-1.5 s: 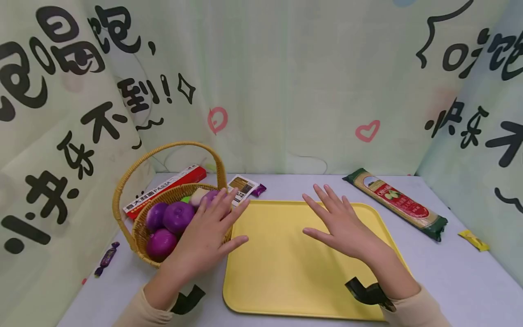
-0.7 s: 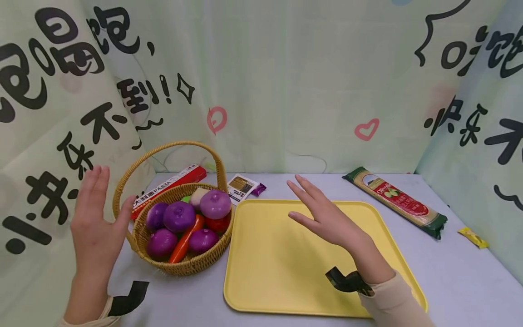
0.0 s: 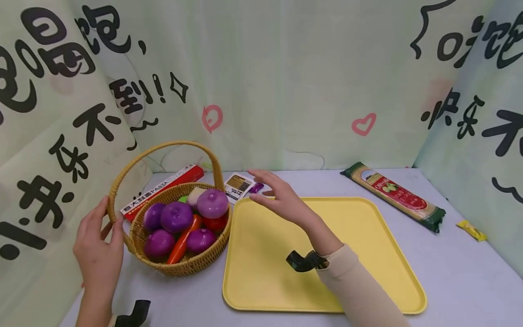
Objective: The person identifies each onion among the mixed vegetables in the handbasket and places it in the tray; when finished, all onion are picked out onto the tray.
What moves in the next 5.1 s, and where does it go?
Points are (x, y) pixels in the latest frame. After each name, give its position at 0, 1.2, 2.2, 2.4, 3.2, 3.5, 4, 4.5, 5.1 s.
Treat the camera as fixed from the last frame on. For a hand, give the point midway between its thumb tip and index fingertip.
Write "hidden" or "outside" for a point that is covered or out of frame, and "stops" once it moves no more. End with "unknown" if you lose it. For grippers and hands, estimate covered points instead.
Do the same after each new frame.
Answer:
light purple onion: (212, 203) (205, 213) (208, 199) (214, 194) (235, 181) (246, 176) (258, 176) (261, 182) (262, 197)
right hand: (256, 183) (207, 193) (210, 195) (215, 190) (239, 178) (250, 174) (264, 173) (267, 180) (269, 195)

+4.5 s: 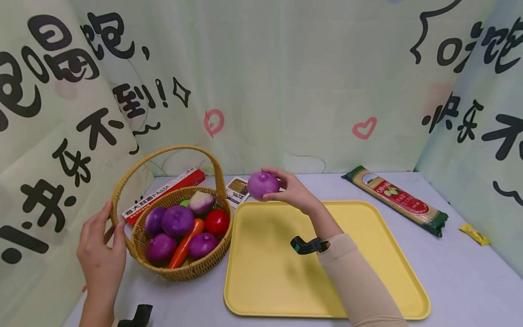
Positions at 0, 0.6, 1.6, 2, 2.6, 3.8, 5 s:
light purple onion: (263, 185) (264, 200) (258, 208) (257, 209) (256, 211) stops
right hand: (269, 184) (270, 199) (265, 205) (264, 206) (262, 207) (268, 206) (273, 193)

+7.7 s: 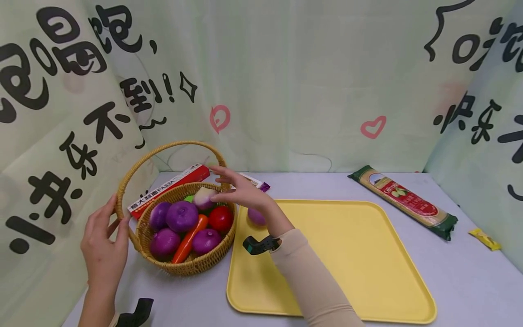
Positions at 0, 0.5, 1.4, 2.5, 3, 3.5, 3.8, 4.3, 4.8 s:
white onion with purple tint: (206, 198) (206, 198) (206, 198) (200, 197) (200, 198) (199, 199) (198, 199) (198, 196) (196, 190)
right hand: (219, 181) (204, 183) (203, 184) (203, 193) (203, 194) (203, 198) (204, 197) (203, 193) (203, 187)

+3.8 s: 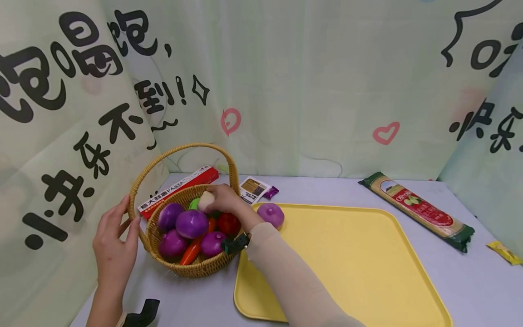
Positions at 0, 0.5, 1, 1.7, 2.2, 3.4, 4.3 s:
white onion with purple tint: (208, 201) (208, 198) (206, 192) (206, 192) (217, 191) (260, 179) (285, 180)
right hand: (213, 199) (213, 195) (212, 189) (212, 189) (223, 187) (265, 177) (289, 178)

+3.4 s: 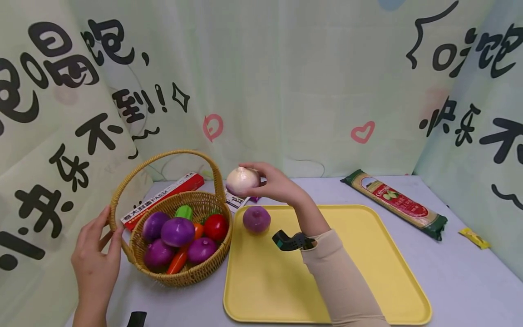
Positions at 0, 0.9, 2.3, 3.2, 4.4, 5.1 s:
white onion with purple tint: (243, 182) (267, 181) (298, 189) (299, 201) (299, 209) (298, 209)
right hand: (248, 179) (272, 179) (304, 187) (306, 200) (305, 206) (305, 207)

